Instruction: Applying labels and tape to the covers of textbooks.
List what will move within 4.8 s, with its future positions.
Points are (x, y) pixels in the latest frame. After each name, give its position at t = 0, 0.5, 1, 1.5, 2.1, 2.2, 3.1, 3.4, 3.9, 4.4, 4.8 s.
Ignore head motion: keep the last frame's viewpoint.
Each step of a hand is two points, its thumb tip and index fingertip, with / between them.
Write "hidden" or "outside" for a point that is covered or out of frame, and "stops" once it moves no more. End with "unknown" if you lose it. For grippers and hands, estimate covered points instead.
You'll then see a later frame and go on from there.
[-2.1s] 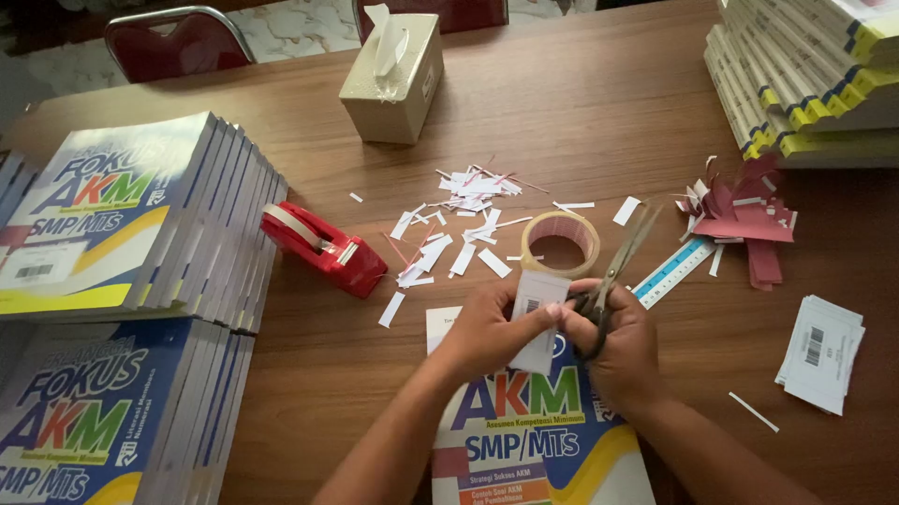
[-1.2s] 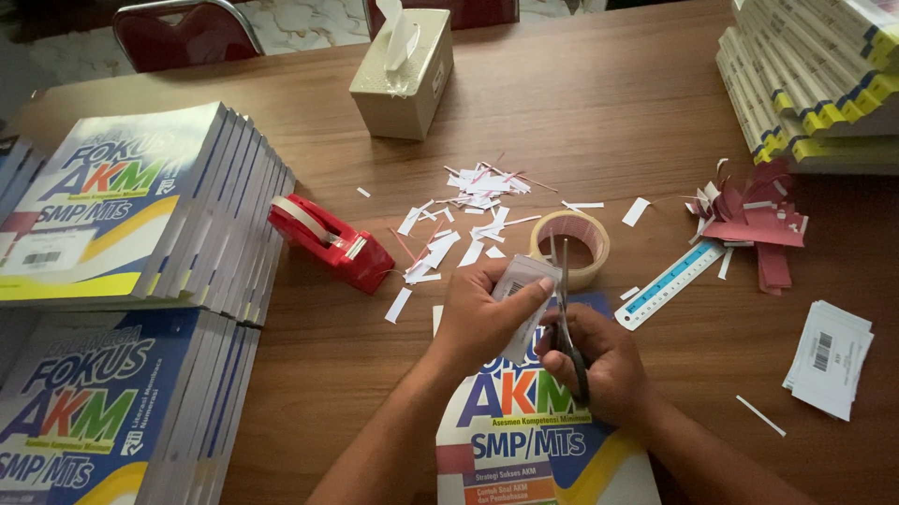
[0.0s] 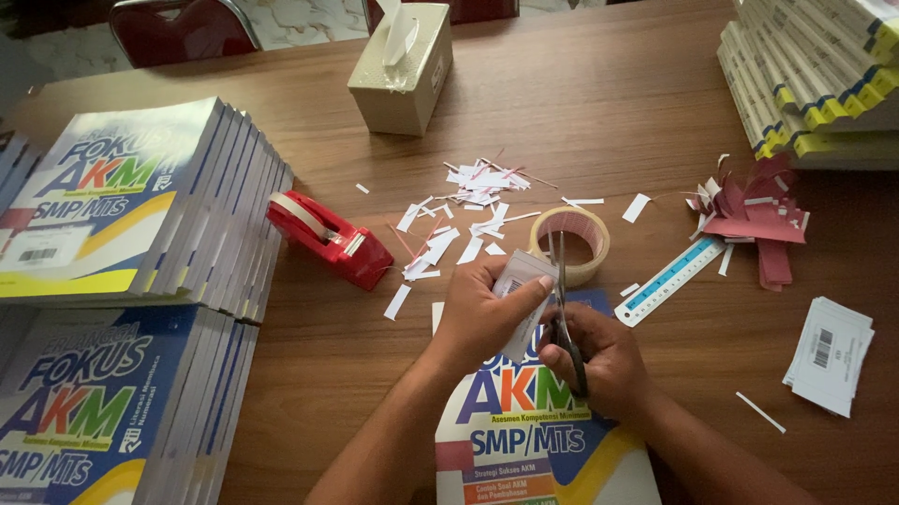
white barcode label: (523, 295) (524, 277) (515, 261) (511, 255) (509, 266) (510, 268) (506, 262) (505, 262) (502, 261) (491, 267) (474, 264)
left hand: (543, 284)/(540, 291) (541, 315)/(531, 268) (519, 295)/(506, 252) (504, 284)/(490, 243) (544, 279)/(553, 284) (546, 279)/(551, 286) (539, 277)/(546, 267) (538, 276)/(546, 270) (538, 276)/(544, 270) (530, 268)/(532, 280) (511, 260)/(513, 265)

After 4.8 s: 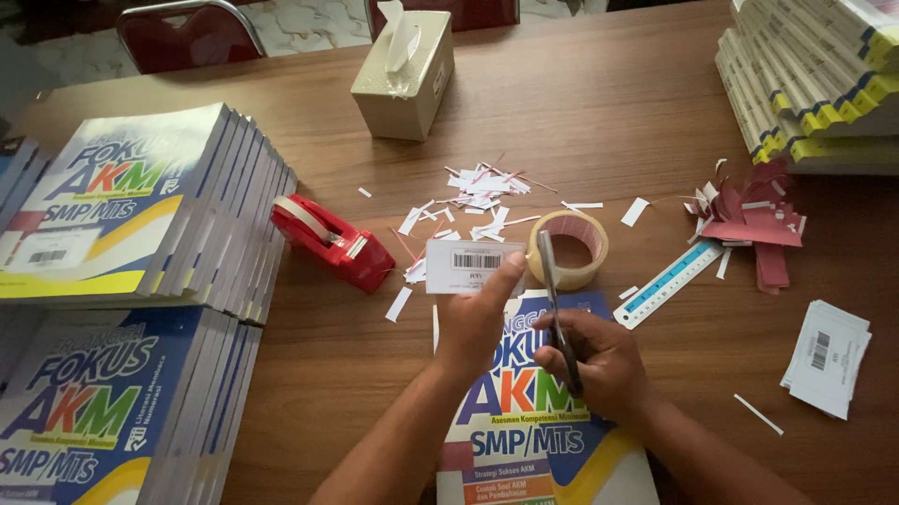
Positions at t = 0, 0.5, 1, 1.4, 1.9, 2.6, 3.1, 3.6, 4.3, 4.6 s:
white barcode label: (475, 267) (475, 261) (477, 260) (479, 261) (554, 324) (548, 389) (539, 397) (530, 482) (534, 490) (536, 489)
black-handled scissors: (555, 309) (547, 312) (547, 310) (555, 308) (643, 221) (625, 253) (632, 252) stops
Fokus AKM textbook: (539, 418) (539, 418) (539, 418) (539, 418) (539, 418) (539, 418) (559, 421) (554, 407) stops
left hand: (511, 263)/(513, 267) (516, 268)/(517, 271) (517, 268)/(518, 270) (520, 269)/(521, 266) (554, 363)/(553, 321) (507, 408)/(510, 347) outside/(479, 418) outside/(472, 406) outside/(494, 471) outside/(496, 469)
right hand: (538, 351)/(535, 334) (534, 356)/(529, 337) (534, 354)/(529, 337) (537, 349)/(536, 325) (631, 274)/(653, 222) (633, 285)/(654, 259) (586, 421)/(542, 377) outside/(551, 482) outside/(563, 457) outside/(560, 455)

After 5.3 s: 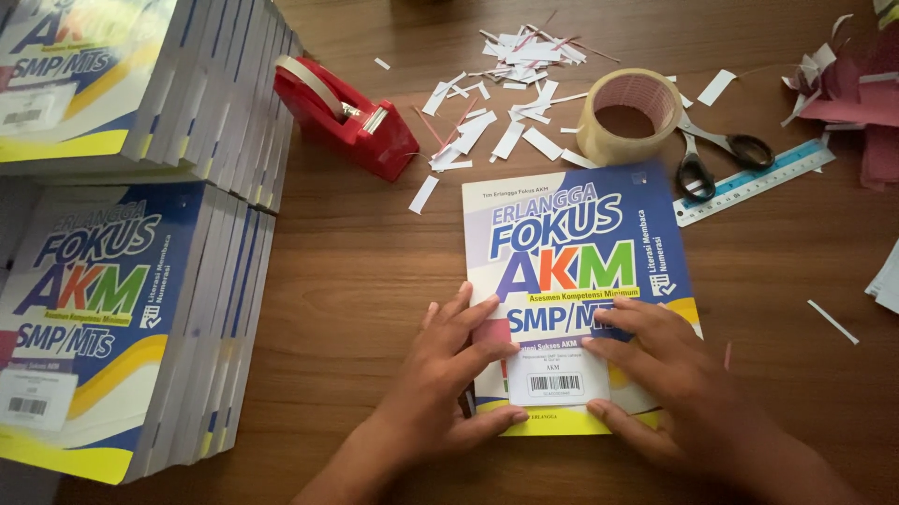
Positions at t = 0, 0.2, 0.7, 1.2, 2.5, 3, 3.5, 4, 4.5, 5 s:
roll of clear packing tape: (629, 116) (629, 116) (629, 116) (656, 77) (792, 244) (794, 248) (755, 281) (741, 337) (732, 360) (702, 384)
left hand: (520, 419)/(514, 355) (520, 419)/(514, 349) (536, 453)/(524, 325) (531, 472)/(506, 314) (602, 146)/(593, 91) (770, 285)/(785, 191) (720, 294)/(723, 299) (698, 312)/(691, 323) (670, 339)/(658, 340) (539, 340)/(538, 340)
right hand: (598, 410)/(591, 348) (598, 415)/(589, 344) (657, 223)/(660, 170) (692, 114)/(681, 96) (848, 269)/(823, 242) (764, 310)/(787, 277) (727, 347)/(742, 318) (732, 390)/(749, 363) (753, 395)/(754, 366) (669, 442)/(733, 346)

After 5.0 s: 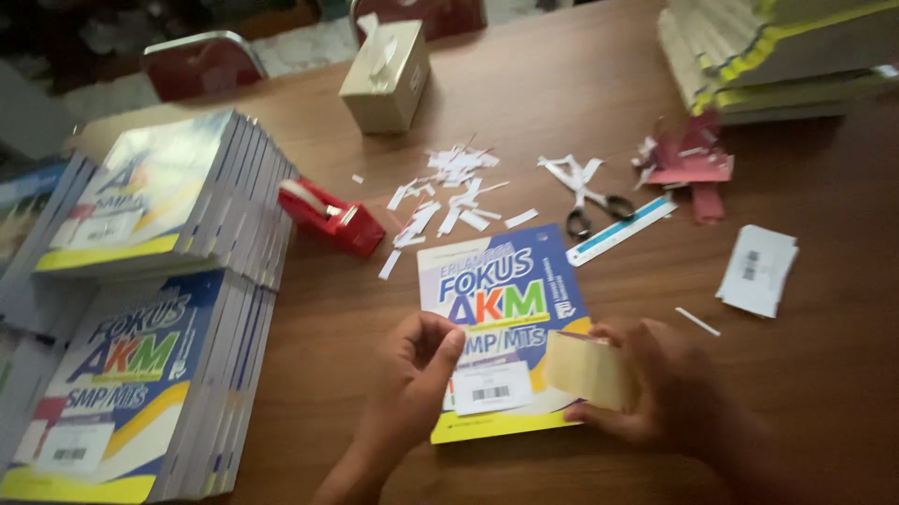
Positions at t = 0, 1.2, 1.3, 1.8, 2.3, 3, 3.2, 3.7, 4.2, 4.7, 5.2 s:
roll of clear packing tape: (587, 368) (587, 393) (589, 394) (593, 395) (581, 393) (576, 395) (575, 397) (576, 401) (570, 398) (565, 385) (569, 375)
left hand: (459, 341)/(461, 343) (442, 377)/(445, 367) (445, 380)/(448, 368) (450, 389)/(432, 351) (449, 399)/(433, 357) (449, 398)/(435, 357) (451, 398)/(435, 357) (457, 406)/(441, 367) (452, 403)/(458, 380) (475, 404)/(464, 380) (473, 414)/(472, 368)
right hand: (572, 416)/(598, 334) (607, 451)/(579, 370) (603, 447)/(577, 369) (599, 442)/(570, 367) (576, 439)/(559, 371) (570, 435)/(551, 376) (570, 438)/(549, 376) (568, 443)/(551, 381) (567, 440)/(547, 377) (562, 423)/(530, 358) (577, 406)/(558, 315)

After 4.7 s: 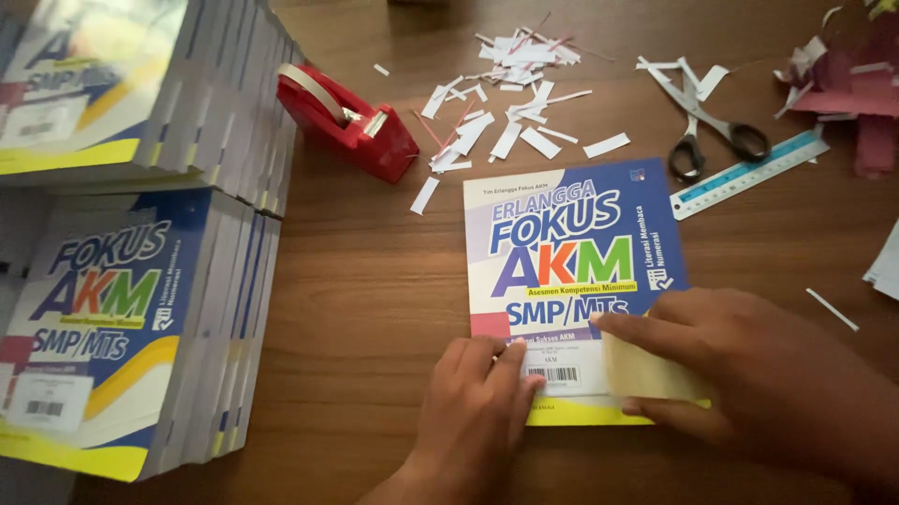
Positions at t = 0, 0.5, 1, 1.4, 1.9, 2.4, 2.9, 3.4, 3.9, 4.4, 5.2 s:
black-handled scissors: (698, 116) (698, 116) (698, 116) (698, 116) (698, 116) (698, 116) (698, 116) (698, 116) (685, 101) (726, 160) (654, 466)
roll of clear packing tape: (655, 365) (662, 353) (659, 356) (649, 350) (657, 348) (668, 342) (665, 344) (689, 349) (693, 333) (680, 342) (691, 340)
left hand: (536, 375)/(522, 344) (529, 382)/(532, 330) (633, 434)/(534, 341) (643, 470)/(559, 335) (653, 477)/(559, 341) (668, 470)/(567, 335) (672, 482)/(590, 326) (633, 414)/(607, 315) (637, 337)/(643, 293) (628, 345)/(630, 298) (638, 338)/(638, 275)
right hand: (645, 409)/(609, 325) (665, 389)/(660, 277) (668, 392)/(670, 327) (650, 385)/(647, 306) (670, 378)/(658, 319) (675, 379)/(661, 304) (671, 373)/(661, 298) (731, 411)/(690, 290) (678, 155)/(734, 136) (783, 181)/(731, 185) outside

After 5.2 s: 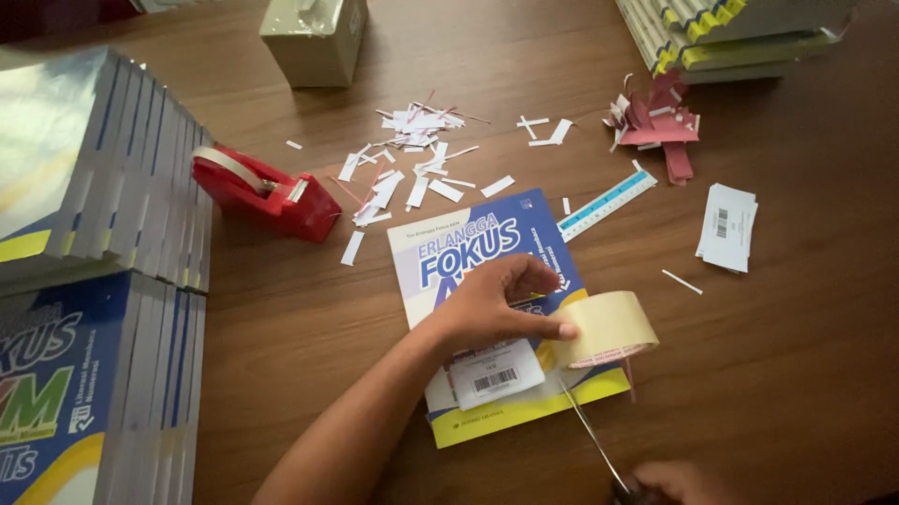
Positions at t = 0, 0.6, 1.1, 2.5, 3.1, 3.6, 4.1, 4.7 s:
black-handled scissors: (607, 460) (570, 419) (567, 419) (648, 474) (635, 266) stops
roll of clear packing tape: (605, 328) (590, 329) (587, 331) (576, 281) (426, 315) (445, 298) (438, 291) (438, 291)
left hand: (566, 335)/(555, 285) (560, 339)/(550, 285) (558, 341)/(547, 286) (554, 304)/(560, 287) (456, 355)/(443, 349) (484, 386)/(451, 316) (491, 406)/(445, 315) (461, 393)/(364, 283)
right hand: outside/(614, 500) (580, 454)/(585, 473) (579, 456)/(587, 475) (711, 496)/(689, 466) (648, 320)/(680, 272) (497, 477)/(489, 370) (526, 448)/(543, 335) (543, 442)/(567, 399)

